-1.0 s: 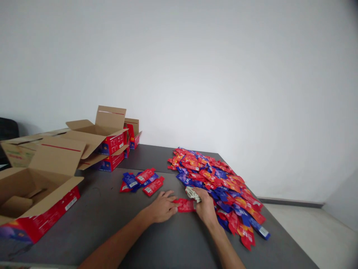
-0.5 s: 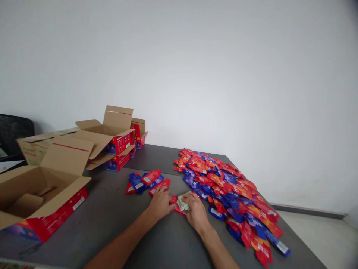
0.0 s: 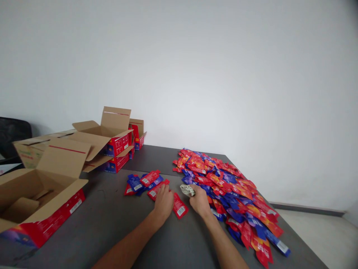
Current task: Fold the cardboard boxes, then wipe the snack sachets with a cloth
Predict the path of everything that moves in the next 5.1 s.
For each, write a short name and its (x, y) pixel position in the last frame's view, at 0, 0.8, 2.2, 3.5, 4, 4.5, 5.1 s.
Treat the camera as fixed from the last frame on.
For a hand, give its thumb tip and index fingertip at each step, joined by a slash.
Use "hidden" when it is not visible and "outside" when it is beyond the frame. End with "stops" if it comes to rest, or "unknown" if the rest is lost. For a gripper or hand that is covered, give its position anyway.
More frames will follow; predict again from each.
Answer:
crumpled whitish cloth: (187, 191) (175, 203) (190, 190) (181, 197) (190, 192) (202, 186) (199, 186)
red snack sachet: (179, 206) (169, 204) (176, 196) (173, 193) (154, 181) (151, 184) (151, 184)
blue snack sachet: hidden hidden (187, 180) (187, 180) (187, 180) (190, 183) (185, 196)
left hand: (176, 197)/(176, 196) (174, 213)/(173, 204) (170, 192)/(172, 195) (168, 200)/(172, 190) (154, 186)/(152, 183) (184, 192)/(188, 182) (184, 204)/(183, 195)
right hand: (193, 196)/(185, 190) (184, 209)/(172, 200) (196, 198)/(189, 186) (190, 206)/(179, 192) (197, 204)/(189, 189) (205, 192)/(204, 183) (203, 192)/(201, 183)

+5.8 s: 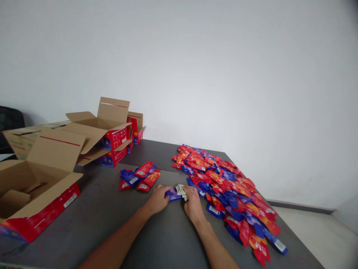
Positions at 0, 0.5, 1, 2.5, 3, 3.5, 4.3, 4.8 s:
crumpled whitish cloth: (181, 191) (176, 192) (173, 194) (176, 195) (179, 188) (181, 192) (181, 192) (189, 189)
blue snack sachet: (173, 195) (169, 196) (166, 195) (166, 198) (173, 197) (171, 190) (155, 177) (147, 180)
left hand: (170, 197)/(173, 187) (168, 202)/(170, 189) (168, 202)/(170, 191) (171, 207)/(173, 197) (169, 206)/(172, 193) (168, 198)/(167, 192) (157, 186)/(159, 179) (166, 190)/(168, 182)
right hand: (191, 201)/(181, 188) (186, 203)/(174, 190) (184, 205)/(171, 190) (176, 196)/(177, 187) (186, 198)/(181, 181) (192, 204)/(181, 189) (192, 205)/(181, 189) (198, 201)/(190, 185)

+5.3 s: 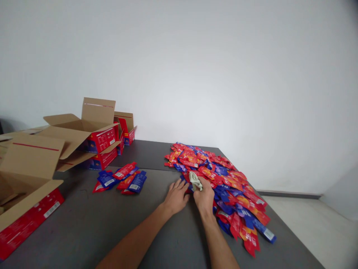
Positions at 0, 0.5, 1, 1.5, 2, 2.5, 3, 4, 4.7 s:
crumpled whitish cloth: (195, 181) (193, 181) (177, 190) (166, 192) (170, 190) (174, 189) (178, 185) (166, 197) (173, 193)
blue snack sachet: (187, 185) (182, 187) (166, 191) (161, 196) (164, 195) (164, 191) (168, 196) (159, 196) (144, 178)
left hand: (188, 197)/(189, 184) (181, 199)/(184, 189) (167, 202)/(165, 194) (163, 202)/(162, 192) (161, 204)/(163, 190) (156, 199)/(160, 187) (162, 205)/(162, 193) (162, 204)/(162, 192) (146, 187)/(144, 182)
right hand: (198, 187)/(197, 177) (196, 188)/(195, 178) (183, 194)/(179, 181) (176, 199)/(166, 188) (180, 200)/(168, 188) (184, 199)/(174, 185) (186, 198)/(178, 182) (177, 204)/(165, 193) (183, 203)/(173, 188)

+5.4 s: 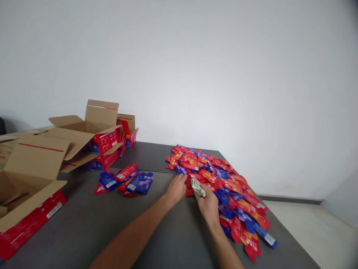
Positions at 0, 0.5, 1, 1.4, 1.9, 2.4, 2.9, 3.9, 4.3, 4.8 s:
crumpled whitish cloth: (197, 188) (205, 190) (188, 185) (179, 186) (181, 188) (175, 195) (169, 196) (163, 201) (172, 195) (174, 195)
red snack sachet: hidden (194, 178) (170, 187) (163, 188) (169, 198) (166, 199) (163, 200) (157, 200) (164, 199) (164, 203)
red snack sachet: hidden (194, 177) (170, 184) (163, 186) stops
left hand: (186, 186)/(190, 176) (192, 180)/(192, 175) (162, 186)/(162, 182) (155, 189)/(155, 186) (164, 205)/(165, 197) unknown
right hand: (203, 195)/(199, 184) (208, 195)/(207, 184) (191, 191)/(189, 181) (183, 193)/(179, 184) (186, 198)/(182, 184) (182, 203)/(172, 194) (178, 206)/(166, 194) (169, 211)/(160, 199) (181, 203)/(171, 193) (182, 203)/(172, 193)

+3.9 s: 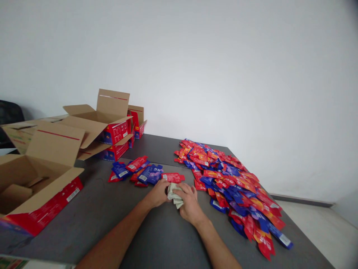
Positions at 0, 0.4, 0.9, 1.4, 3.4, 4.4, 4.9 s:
crumpled whitish cloth: (175, 194) (184, 188) (185, 189) (188, 186) (178, 188) (182, 186) (181, 188)
red snack sachet: (168, 192) (175, 192) (175, 196) (170, 200) (170, 200) (168, 182) (152, 173)
red snack sachet: (173, 178) (173, 178) (173, 178) (176, 185) (172, 185) (172, 177) (153, 170)
left hand: (172, 199)/(174, 191) (172, 199)/(175, 188) (174, 192)/(170, 194) (169, 183)/(174, 182) (172, 190)/(174, 185) (167, 185)/(176, 176) (158, 177)/(158, 172)
right hand: (181, 204)/(172, 192) (193, 197)/(183, 186) (193, 197)/(184, 187) (196, 194)/(188, 182) (187, 197)/(176, 186) (191, 199)/(182, 183) (190, 200)/(181, 185)

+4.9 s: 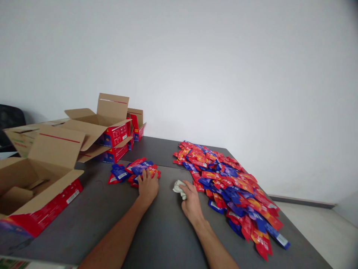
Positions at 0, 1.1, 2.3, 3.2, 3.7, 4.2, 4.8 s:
crumpled whitish cloth: (180, 189) (226, 196) (195, 180) (167, 186) (170, 185) (189, 178) (178, 187)
red snack sachet: hidden (215, 192) (179, 181) (175, 180) (175, 182) (178, 186) (170, 189)
bunch of blue snack sachets: hidden (223, 204) (175, 190) (172, 182) stops
left hand: (157, 179)/(157, 173) (213, 200)/(218, 182) (170, 192)/(181, 188) (170, 181)/(173, 179) (168, 186)/(172, 178) (167, 191)/(176, 185) (168, 193)/(172, 184)
right hand: (188, 201)/(179, 186) (233, 212)/(227, 192) (200, 190)/(195, 176) (174, 195)/(165, 181) (179, 195)/(169, 181) (194, 187)/(189, 174) (185, 196)/(176, 186)

